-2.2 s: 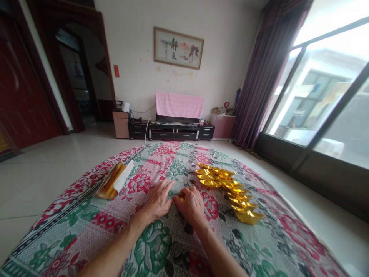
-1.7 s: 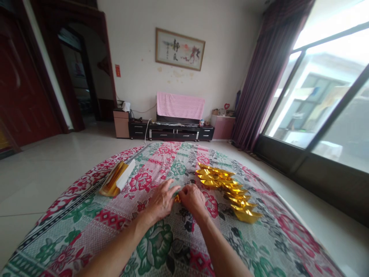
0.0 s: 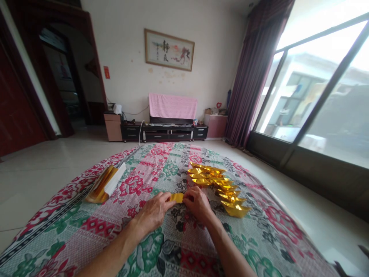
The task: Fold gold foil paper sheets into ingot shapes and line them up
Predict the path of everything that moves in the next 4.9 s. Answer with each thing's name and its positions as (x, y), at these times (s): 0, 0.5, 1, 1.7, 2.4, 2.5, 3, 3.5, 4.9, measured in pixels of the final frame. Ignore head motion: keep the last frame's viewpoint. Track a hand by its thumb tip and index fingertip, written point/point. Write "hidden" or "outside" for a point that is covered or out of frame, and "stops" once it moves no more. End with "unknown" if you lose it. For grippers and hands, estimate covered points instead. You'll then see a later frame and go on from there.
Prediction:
left hand: (166, 206)/(176, 206) (165, 207)/(177, 205) (174, 202)/(177, 200) (174, 198)/(177, 198) (171, 192)/(174, 193) (171, 193)/(174, 194) (167, 193)/(173, 189) (167, 192)/(171, 192) (168, 195)/(172, 189)
right hand: (186, 199)/(184, 199) (193, 198)/(186, 199) (189, 200)/(185, 198) (187, 196)/(184, 190) (186, 196)/(181, 193) (187, 196)/(180, 193) (188, 192)/(182, 191) stops

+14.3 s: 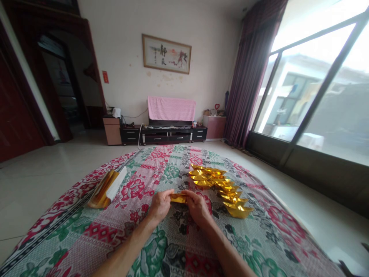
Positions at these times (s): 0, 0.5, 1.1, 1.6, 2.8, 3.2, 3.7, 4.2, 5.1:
gold foil paper ingot: (178, 199) (179, 198) (181, 190) (175, 185) (179, 197) stops
left hand: (168, 196)/(174, 190) (169, 197)/(175, 191) (177, 195)/(174, 187) (175, 193)/(177, 197) (171, 195)/(174, 192) stops
right hand: (188, 197)/(181, 193) (188, 196)/(182, 192) (188, 191)/(185, 187) (179, 195)/(175, 189) (185, 195)/(180, 192) stops

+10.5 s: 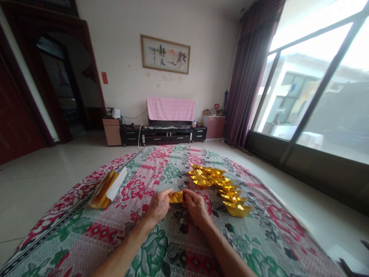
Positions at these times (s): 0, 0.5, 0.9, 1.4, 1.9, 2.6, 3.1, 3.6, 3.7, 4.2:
gold foil paper ingot: (176, 197) (175, 197) (175, 197) (176, 197) (175, 196) (176, 195) (180, 196) (198, 190) (203, 188) (209, 190)
left hand: (166, 196)/(172, 190) (165, 195)/(171, 189) (166, 196)/(172, 189) (167, 196)/(171, 189) (165, 193)/(169, 188) (166, 192)/(168, 185) (168, 199)/(172, 199) (188, 193)/(194, 193) (193, 192)/(198, 192) (198, 192)/(203, 192)
right hand: (185, 193)/(180, 191) (184, 193)/(179, 192) (184, 193)/(180, 192) (185, 192)/(181, 190) (187, 194)/(184, 188) (189, 197)/(183, 193) (193, 196)/(190, 185) (213, 182)/(208, 175) (219, 180)/(214, 174) (227, 181)/(223, 175)

